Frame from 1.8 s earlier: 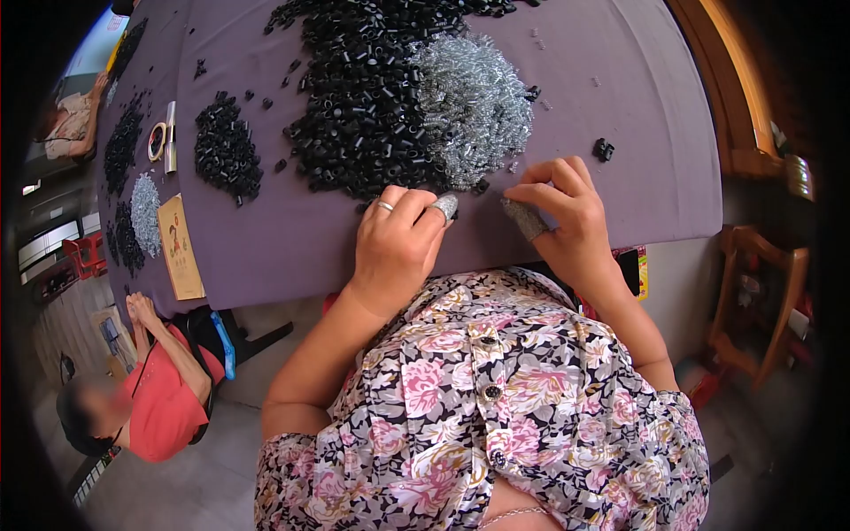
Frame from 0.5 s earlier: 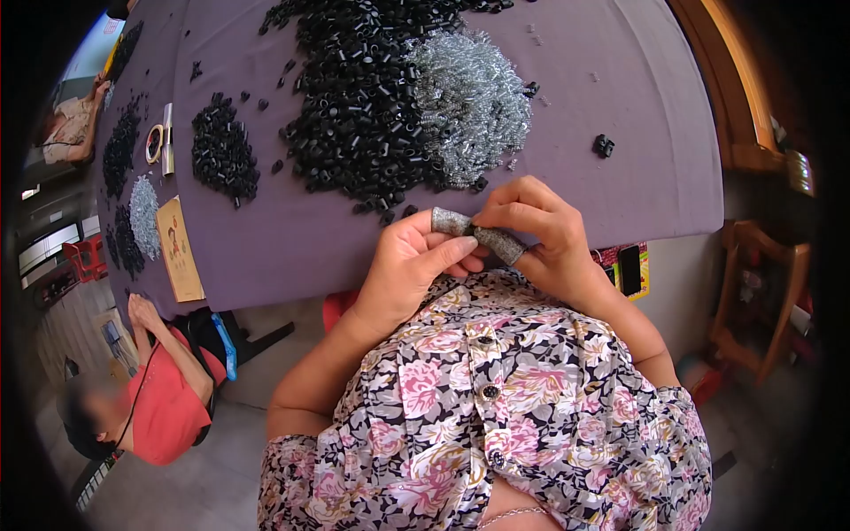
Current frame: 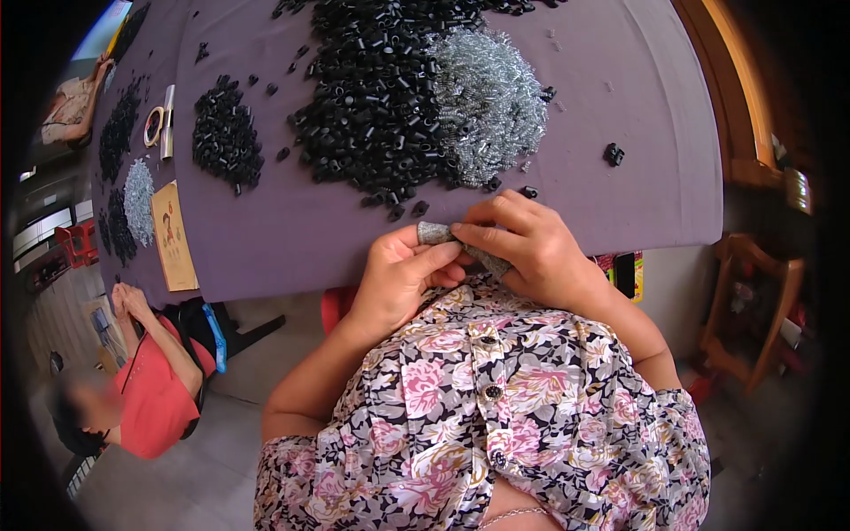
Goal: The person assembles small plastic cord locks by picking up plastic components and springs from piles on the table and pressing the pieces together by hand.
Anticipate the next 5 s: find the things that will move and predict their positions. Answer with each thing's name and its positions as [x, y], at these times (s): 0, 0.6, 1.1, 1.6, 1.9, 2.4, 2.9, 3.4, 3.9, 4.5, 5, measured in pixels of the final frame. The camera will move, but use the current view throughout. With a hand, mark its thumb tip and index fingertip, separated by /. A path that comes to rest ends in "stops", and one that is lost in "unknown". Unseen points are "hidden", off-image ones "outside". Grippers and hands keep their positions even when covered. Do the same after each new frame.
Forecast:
black plastic cord lock body: [456, 232] [431, 233] [418, 232] [419, 234] [424, 233] [460, 233] [468, 239] [473, 233] [476, 227] hidden hidden
left hand: [450, 245]/[458, 235] [429, 238]/[432, 218] [417, 240]/[422, 221] [418, 240]/[423, 222] [421, 242]/[425, 225] [455, 243]/[460, 227] [468, 252]/[469, 239] [471, 247]/[473, 235] [472, 234]/[476, 224] [469, 196]/[484, 180] [484, 205]/[506, 197]
right hand: [494, 255]/[465, 231] [447, 207]/[428, 171] [512, 218]/[488, 193] [470, 222]/[461, 207] [465, 217]/[458, 201] [480, 240]/[474, 231] [488, 241]/[480, 237] [496, 239]/[483, 218] [514, 250]/[487, 219] [487, 217]/[474, 169] [498, 223]/[477, 180]

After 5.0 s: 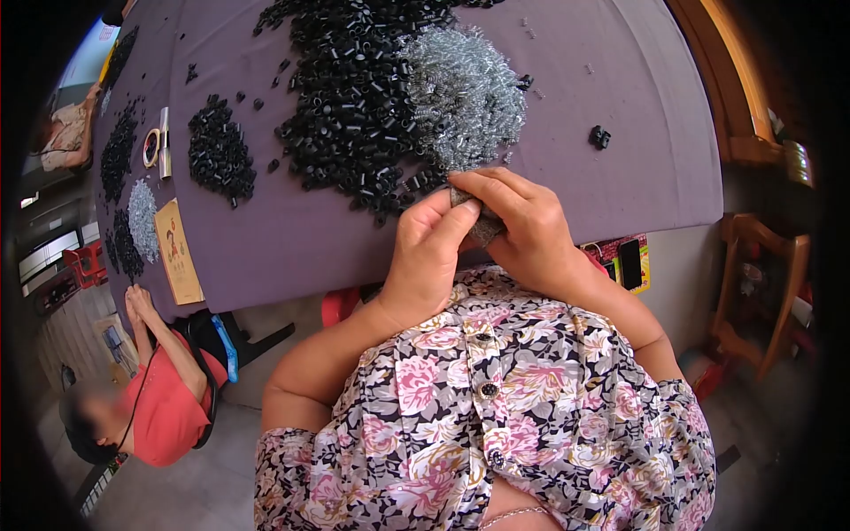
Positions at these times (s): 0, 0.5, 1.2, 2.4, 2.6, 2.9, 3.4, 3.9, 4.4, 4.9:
left hand: [469, 203]/[492, 193] [478, 203]/[503, 194] [481, 220]/[502, 226] [476, 212]/[498, 217] [485, 179]/[510, 192] [504, 130]/[530, 145] [500, 140]/[522, 148] [507, 178]/[514, 198] [496, 186]/[516, 191] [496, 202]/[512, 216]
right hand: [486, 220]/[459, 179] [493, 221]/[465, 173] [490, 245]/[466, 195] [494, 238]/[468, 193] [496, 209]/[472, 152] [507, 170]/[491, 105] [525, 167]/[497, 115] [523, 199]/[499, 150] [512, 206]/[492, 166] [510, 218]/[486, 180]

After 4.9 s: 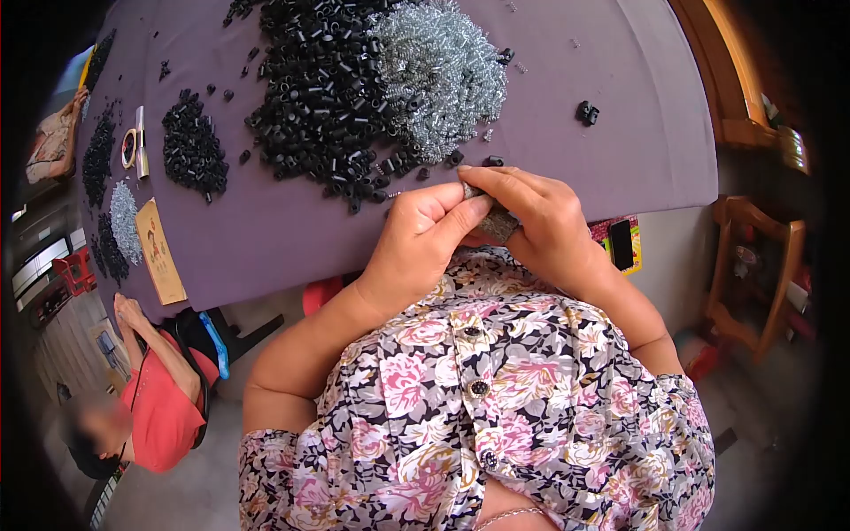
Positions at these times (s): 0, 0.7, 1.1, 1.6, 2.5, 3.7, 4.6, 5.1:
left hand: [482, 195]/[500, 210] [485, 144]/[482, 138] [500, 180]/[503, 159] [470, 199]/[471, 194] [398, 223]/[379, 217] [466, 215]/[459, 202] [448, 242]/[453, 229] [450, 218]/[450, 201]
right hand: [499, 211]/[471, 170] [599, 132]/[590, 89] [528, 58]/[510, 44] [582, 87]/[581, 73] [547, 71]/[539, 62] [544, 79]/[535, 66] [543, 174]/[538, 154] [488, 219]/[482, 201]

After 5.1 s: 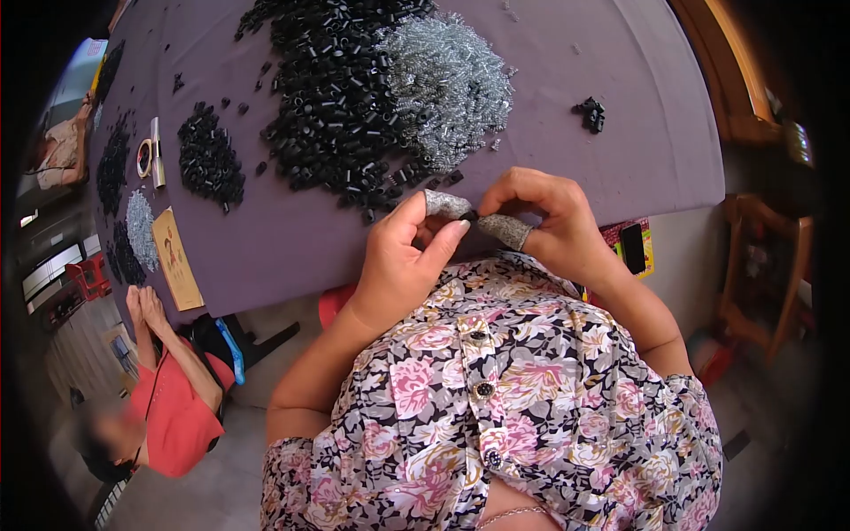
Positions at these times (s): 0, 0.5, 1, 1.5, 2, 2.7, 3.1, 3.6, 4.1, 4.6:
black plastic cord lock body: [471, 216] [464, 226] [465, 234] [461, 224] [462, 224] [385, 223] [404, 229] [402, 210] [456, 217] [451, 212]
left hand: [458, 226]/[458, 209] [461, 239]/[464, 223] [463, 244]/[468, 233] [456, 232]/[463, 222] [458, 231]/[462, 221] [378, 232]/[383, 214] [399, 235]/[404, 220] [400, 220]/[401, 203] [455, 226]/[456, 211] [459, 222]/[461, 210]
right hand: [495, 226]/[488, 209] [483, 231]/[477, 219] [488, 235]/[476, 222] [479, 225]/[470, 212] [480, 226]/[471, 213] [493, 207]/[470, 176] [450, 203]/[442, 190] [454, 210]/[444, 196] [477, 224]/[471, 205] [487, 221]/[462, 199]

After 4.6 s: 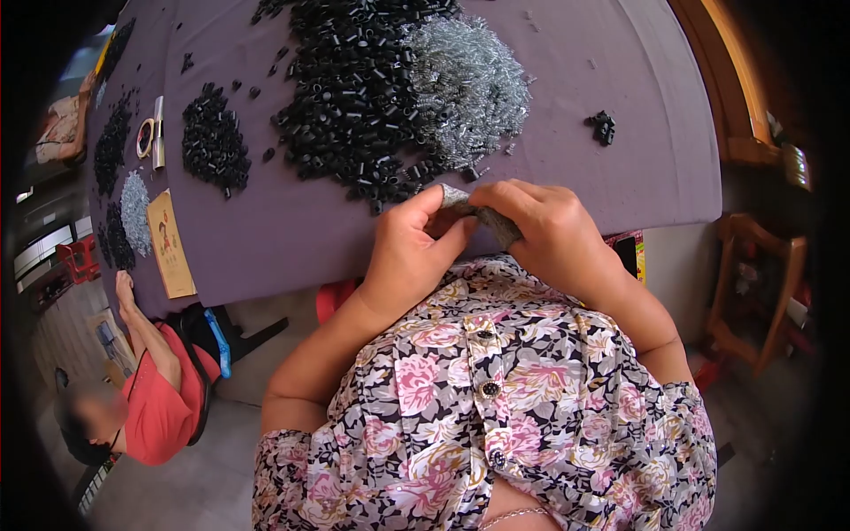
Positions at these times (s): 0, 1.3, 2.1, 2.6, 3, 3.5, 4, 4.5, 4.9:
left hand: [473, 221]/[475, 210] [475, 224]/[495, 224] [476, 221]/[497, 225] [479, 224]/[501, 226] [485, 228]/[507, 239] [490, 232]/[508, 252] [490, 231]/[511, 250] [489, 235]/[507, 247] [488, 235]/[505, 243]
right hand: [501, 222]/[480, 198] [485, 241]/[468, 202] [485, 242]/[467, 202] [488, 241]/[472, 203] [491, 246]/[476, 208] [488, 255]/[478, 215] [486, 253]/[475, 211] [493, 251]/[480, 209] [489, 246]/[478, 207]

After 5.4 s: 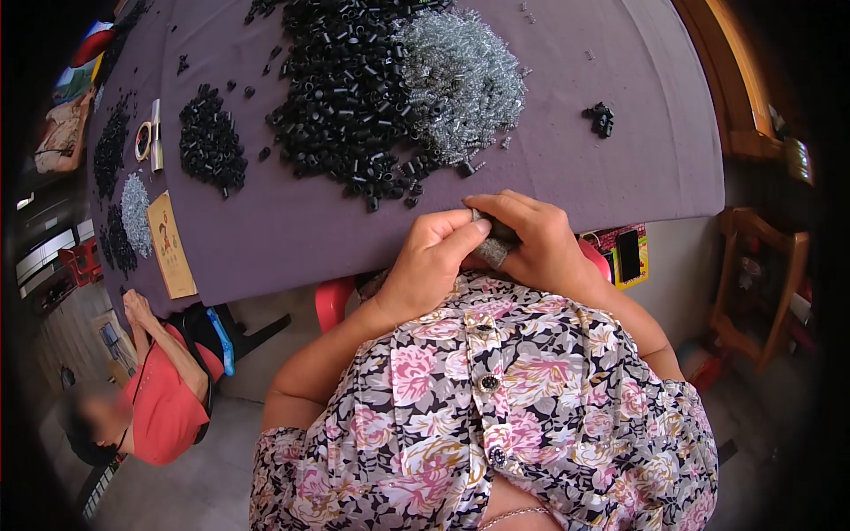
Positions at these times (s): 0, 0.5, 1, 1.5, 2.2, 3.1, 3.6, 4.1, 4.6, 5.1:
black plastic cord lock body: hidden hidden hidden hidden hidden hidden [526, 187] [613, 117] hidden hidden
left hand: [484, 220]/[506, 240] [475, 220]/[496, 235] [477, 220]/[497, 234] [473, 215]/[497, 225] [469, 204]/[492, 199] [475, 213]/[492, 220] [474, 208]/[498, 212] [435, 196]/[439, 175] [454, 188]/[454, 185] [458, 194]/[456, 195]
right hand: [483, 243]/[472, 200] [481, 250]/[467, 198] [511, 232]/[479, 197] [505, 235]/[480, 198] [489, 225]/[469, 185] [487, 230]/[468, 192] [519, 200]/[513, 161] [616, 129]/[607, 93] [496, 184]/[492, 168] [510, 188]/[503, 171]

